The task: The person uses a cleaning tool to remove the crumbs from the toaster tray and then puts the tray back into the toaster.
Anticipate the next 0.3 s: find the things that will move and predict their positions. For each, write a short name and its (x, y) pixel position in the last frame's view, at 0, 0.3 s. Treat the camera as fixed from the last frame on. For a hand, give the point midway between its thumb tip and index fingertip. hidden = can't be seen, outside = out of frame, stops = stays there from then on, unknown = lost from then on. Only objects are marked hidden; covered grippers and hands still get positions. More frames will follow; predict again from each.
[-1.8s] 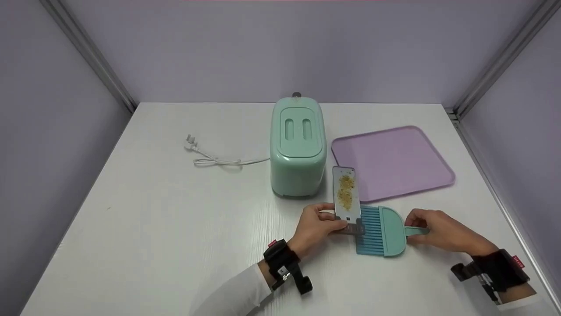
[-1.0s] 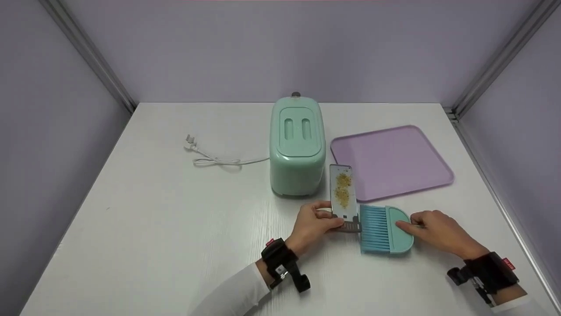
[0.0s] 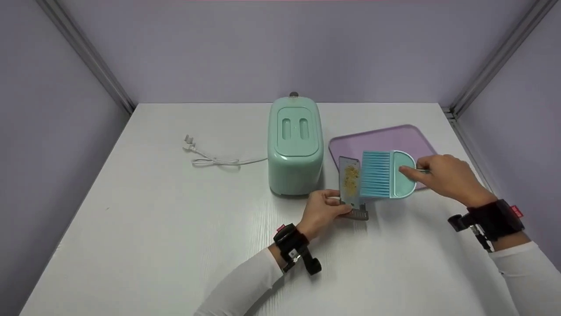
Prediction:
teal hand brush: (396, 175) (386, 164)
right hand: (415, 177) (403, 165)

